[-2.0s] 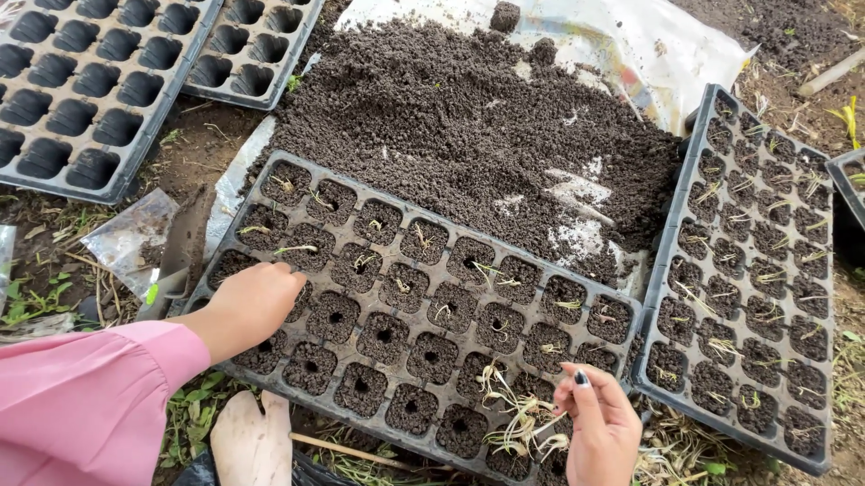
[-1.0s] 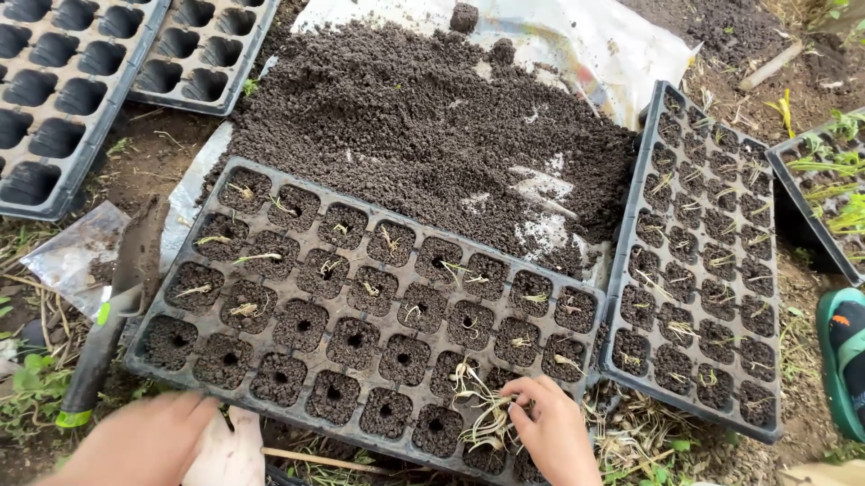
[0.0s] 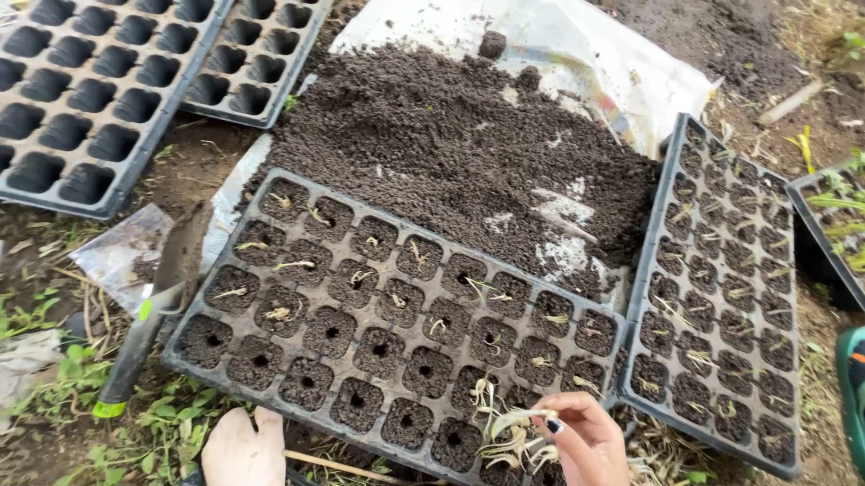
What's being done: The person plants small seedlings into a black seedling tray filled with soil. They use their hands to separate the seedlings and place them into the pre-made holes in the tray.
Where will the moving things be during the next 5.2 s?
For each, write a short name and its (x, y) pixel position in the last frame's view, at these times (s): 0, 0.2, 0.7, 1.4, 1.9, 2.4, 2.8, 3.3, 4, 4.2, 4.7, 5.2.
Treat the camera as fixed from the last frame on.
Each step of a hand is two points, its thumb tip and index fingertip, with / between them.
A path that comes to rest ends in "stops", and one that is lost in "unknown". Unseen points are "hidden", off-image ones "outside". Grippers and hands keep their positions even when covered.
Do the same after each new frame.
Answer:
small yellow-green seedling: (520, 417) (500, 409) (419, 399) (336, 336) stops
pale seedling with green tip: hidden hidden hidden hidden hidden hidden hidden hidden hidden hidden (531, 443) (508, 431)
right hand: (549, 424)/(547, 407) (511, 415)/(506, 390) (417, 400)/(417, 378) (342, 339)/(330, 334) (327, 338)/(317, 329) (335, 332)/(319, 323) (367, 324)/(360, 307) (547, 415)/(547, 396) (535, 449)/(532, 441) (521, 443)/(528, 441) (549, 448)/(543, 438) (514, 429)/(516, 411)

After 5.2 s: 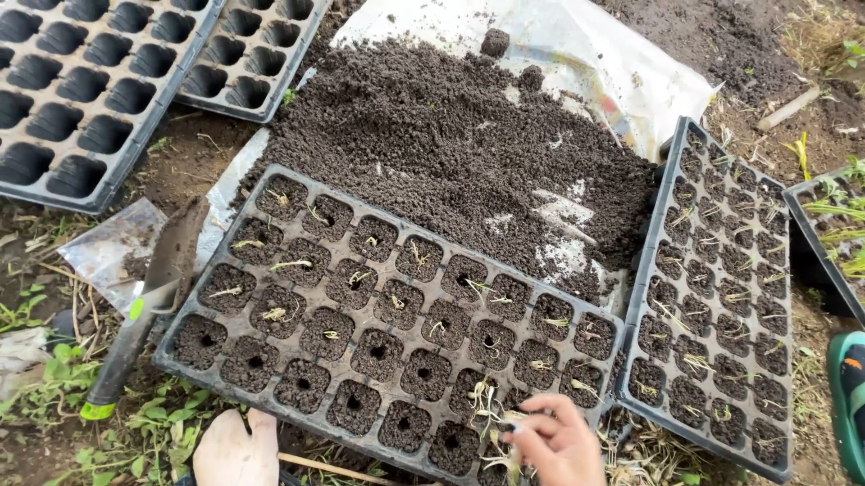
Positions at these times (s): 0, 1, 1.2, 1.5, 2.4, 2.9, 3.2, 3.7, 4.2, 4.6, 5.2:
pale seedling with green tip: (503, 429) (385, 356) stops
small pale sprout: hidden hidden hidden hidden hidden (522, 464) (522, 444) (527, 414) (477, 406) (427, 375) (426, 370)
left hand: (254, 406)/(249, 439) (267, 423)/(254, 433) (271, 424)/(253, 430) (269, 424)/(250, 426) (280, 436)/(253, 422) (261, 405)/(249, 439) (253, 408)/(248, 442) stops
right hand: (511, 428)/(513, 410) (384, 363)/(376, 349) (392, 361)/(379, 354) (381, 362)/(378, 349) (522, 447)/(525, 446) (532, 479)/(535, 465) (527, 462)/(525, 453) (532, 433)/(527, 409) (495, 419)/(487, 409) (436, 382)/(429, 376) (481, 404)/(476, 393)

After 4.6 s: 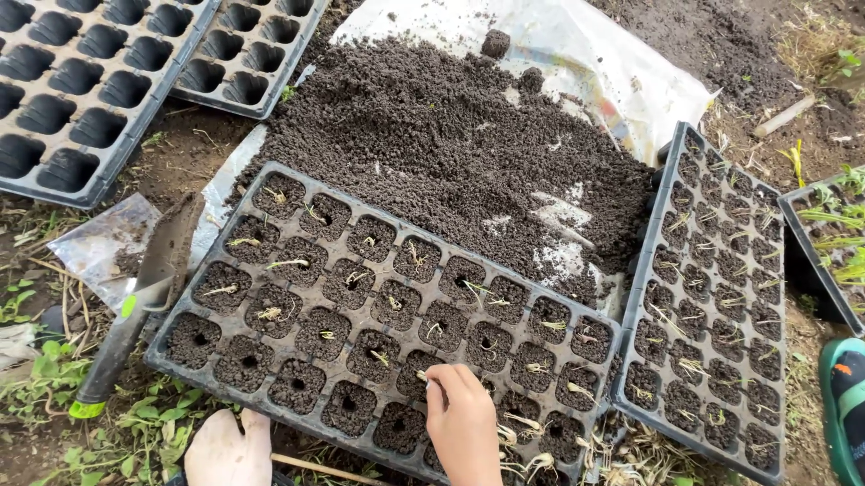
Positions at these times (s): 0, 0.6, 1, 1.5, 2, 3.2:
left hand: (250, 405)/(244, 441) (248, 408)/(242, 441) (250, 416)/(243, 437) (249, 411)/(240, 443) (250, 407)/(238, 447) (256, 423)/(237, 443)
right hand: (433, 384)/(426, 378) (478, 407)/(473, 396) (496, 446)/(510, 432) (487, 433)/(491, 437) (469, 410)/(476, 420) (493, 464)/(496, 468)

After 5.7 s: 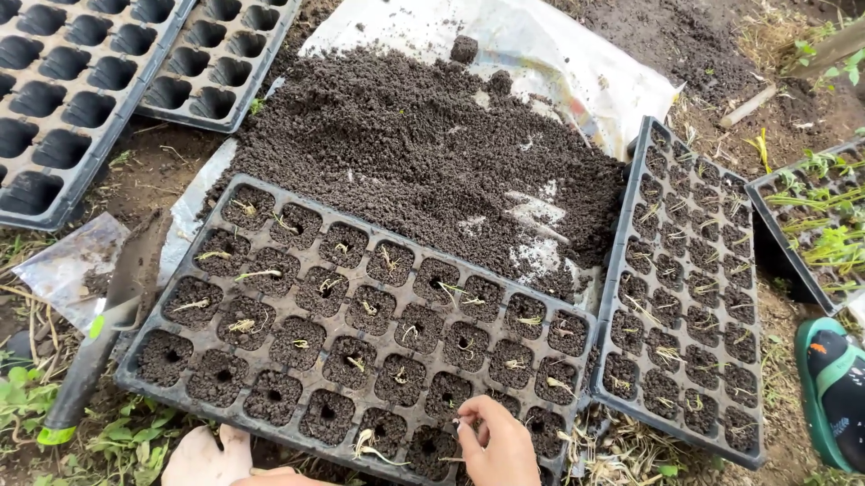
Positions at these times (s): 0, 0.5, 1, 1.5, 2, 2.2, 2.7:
slender pale seedling: (462, 421) (453, 405) (455, 412) (502, 421) stops
curved white seedling: hidden hidden outside (338, 483) (331, 482) (323, 483) (320, 472)
right hand: (463, 428)/(459, 418) (458, 410)/(454, 402) (479, 411)/(473, 412) (362, 467)/(361, 466) (354, 460)/(350, 459) (344, 484)/(337, 459) (340, 475)/(332, 473)

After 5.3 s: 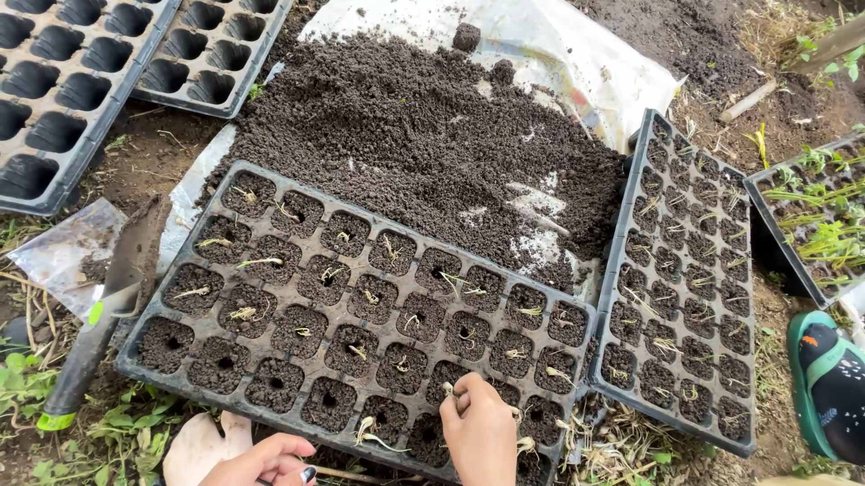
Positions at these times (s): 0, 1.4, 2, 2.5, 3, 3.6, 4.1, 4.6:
long-rooted pale seedling: (368, 429) (368, 429) (365, 430) (363, 434) (351, 441) (364, 442) (370, 439) (379, 435)
left hand: (311, 466)/(315, 456) (305, 464)/(311, 455) (308, 465)/(313, 456) (240, 459)/(256, 446) (228, 410)/(219, 441) (162, 472)/(154, 479) outside outside
right hand: (451, 401)/(456, 404) (403, 424)/(401, 416) (377, 439)/(369, 421) (374, 438)/(372, 429) (378, 441)/(376, 435) (392, 432)/(390, 433) (396, 425)/(397, 432) (398, 424)/(401, 425)

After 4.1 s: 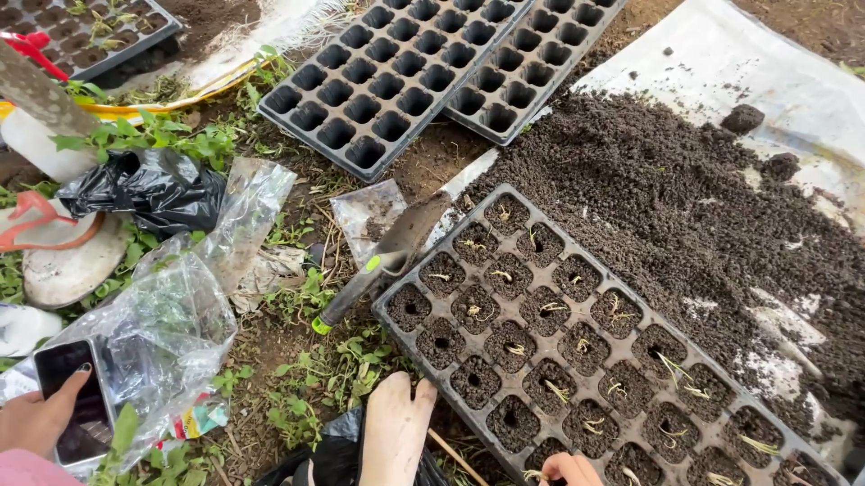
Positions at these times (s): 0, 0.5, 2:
long-rooted pale seedling: (532, 475) (534, 475) (558, 474)
left hand: (84, 366)/(74, 412) (69, 364)/(62, 409) (471, 459)/(484, 451)
right hand: (543, 473)/(541, 480) (540, 472)/(541, 474) (581, 483)/(571, 469)

